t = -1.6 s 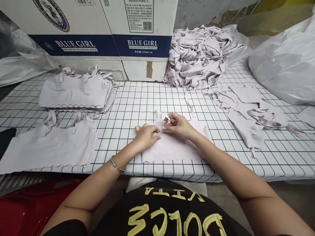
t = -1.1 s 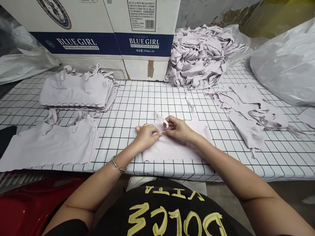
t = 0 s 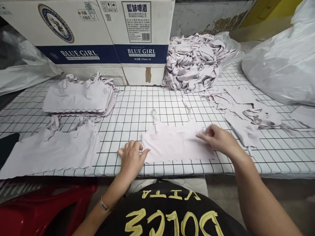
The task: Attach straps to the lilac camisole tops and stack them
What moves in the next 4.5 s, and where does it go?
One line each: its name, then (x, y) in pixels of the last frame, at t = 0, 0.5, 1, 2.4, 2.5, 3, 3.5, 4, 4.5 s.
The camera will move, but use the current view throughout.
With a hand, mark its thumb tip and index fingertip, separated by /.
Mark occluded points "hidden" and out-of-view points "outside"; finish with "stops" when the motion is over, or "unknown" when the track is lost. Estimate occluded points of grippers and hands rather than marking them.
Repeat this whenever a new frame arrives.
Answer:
lilac camisole top: (176, 144) (176, 144) (170, 143) (175, 155) (175, 153) (168, 153) (167, 151) (177, 153) (175, 154)
left hand: (146, 148)/(140, 150) (150, 148)/(146, 140) (140, 145)/(141, 138) (206, 129)/(199, 127) (201, 126)/(194, 122) (193, 114)/(192, 113) (198, 91)/(202, 88) (207, 109)/(220, 109) (182, 141)/(178, 137)
right hand: (194, 135)/(204, 135) (209, 146)/(212, 143) (201, 149)/(202, 144) (207, 92)/(214, 89) (210, 93)/(217, 87) (181, 157)/(179, 141) (182, 157)/(179, 140) (216, 117)/(210, 117) (198, 126)/(199, 127)

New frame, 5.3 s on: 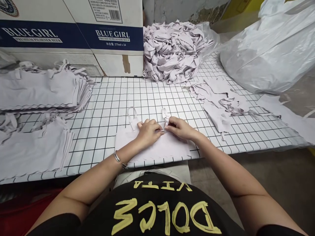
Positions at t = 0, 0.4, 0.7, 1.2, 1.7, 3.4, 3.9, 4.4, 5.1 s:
lilac camisole top: (154, 144) (154, 144) (153, 145) (153, 145) (152, 146) outside outside hidden hidden
left hand: (164, 132)/(162, 132) (164, 133)/(162, 135) (164, 133)/(161, 135) (164, 133)/(160, 135) (164, 132)/(158, 134) outside outside unknown
right hand: (166, 127)/(171, 129) (167, 128)/(171, 130) (167, 128)/(171, 130) (167, 129)/(170, 131) (163, 129)/(167, 130) (31, 129)/(26, 126) (52, 161)/(53, 156) (194, 97)/(195, 97) (220, 72)/(225, 70)

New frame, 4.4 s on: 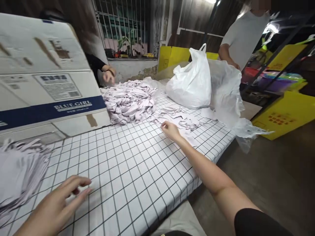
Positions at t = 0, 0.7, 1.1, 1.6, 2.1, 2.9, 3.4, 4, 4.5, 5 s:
lilac camisole top: (170, 118) (169, 114) (144, 115) (133, 177) (133, 177) (121, 148) (115, 125) (137, 188) (140, 184) (136, 186)
right hand: (158, 130)/(158, 129) (166, 109)/(168, 107) (173, 114)/(173, 109) (167, 171)/(168, 169) (134, 192)/(135, 185) (155, 126)/(157, 124) (152, 118)/(154, 118) (173, 185)/(167, 177) (148, 230)/(130, 203) (144, 210)/(133, 198)

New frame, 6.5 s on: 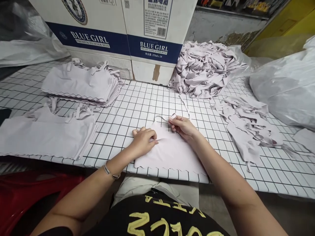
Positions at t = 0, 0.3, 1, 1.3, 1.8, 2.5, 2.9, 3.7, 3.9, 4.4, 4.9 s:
left hand: (158, 141)/(156, 141) (159, 141)/(157, 142) (159, 141)/(153, 143) (159, 141)/(153, 143) (159, 141)/(152, 144) (158, 141)/(152, 144) (158, 141)/(152, 144) (157, 147)/(154, 135) (160, 175)/(164, 152) (147, 150)/(144, 148) (187, 101)/(192, 100)
right hand: (169, 120)/(171, 122) (160, 131)/(160, 132) (154, 137)/(156, 138) (154, 137)/(153, 137) (154, 138)/(154, 138) (154, 137)/(155, 138) (155, 139)/(157, 140) (158, 119)/(160, 115) (156, 109)/(158, 106) (208, 155)/(213, 153) (187, 119)/(188, 120)

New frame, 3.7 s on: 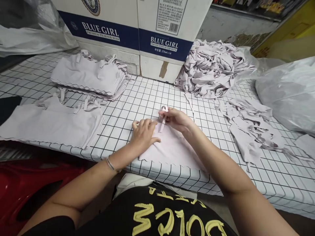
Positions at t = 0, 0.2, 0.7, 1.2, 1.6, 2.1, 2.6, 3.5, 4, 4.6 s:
lilac camisole top: (171, 146) (173, 146) (177, 147) (174, 148) (175, 147) (182, 149) (183, 148) (178, 148) stops
left hand: (161, 142)/(159, 131) (164, 168)/(168, 147) (152, 145)/(149, 142) (193, 100)/(197, 99) (195, 91)/(196, 93) (208, 121)/(202, 126) (211, 124)/(204, 129) (189, 140)/(185, 142) stops
right hand: (164, 115)/(166, 111) (162, 106)/(164, 102) (210, 153)/(216, 151) (192, 117)/(193, 118) (199, 117)/(196, 121) (211, 126)/(205, 123) (206, 135)/(202, 137) (195, 134)/(196, 133) (187, 135)/(190, 137) (187, 138)/(191, 139)

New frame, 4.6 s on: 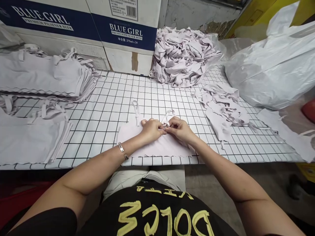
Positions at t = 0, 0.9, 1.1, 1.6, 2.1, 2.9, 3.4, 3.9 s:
lilac camisole top: (156, 142) (158, 139) (161, 140) (146, 153) outside outside hidden hidden
lilac camisole top: hidden hidden hidden hidden hidden hidden (224, 116) (234, 110)
left hand: (167, 132)/(163, 133) (164, 154)/(167, 142) (131, 141)/(123, 141) (97, 143)/(94, 135) outside unknown
right hand: (164, 129)/(169, 129) (177, 101)/(182, 100) (183, 129)/(194, 130) (186, 129)/(184, 124) (28, 78)/(19, 72) (61, 151)/(64, 141) (213, 104)/(218, 103) (228, 78)/(224, 86)

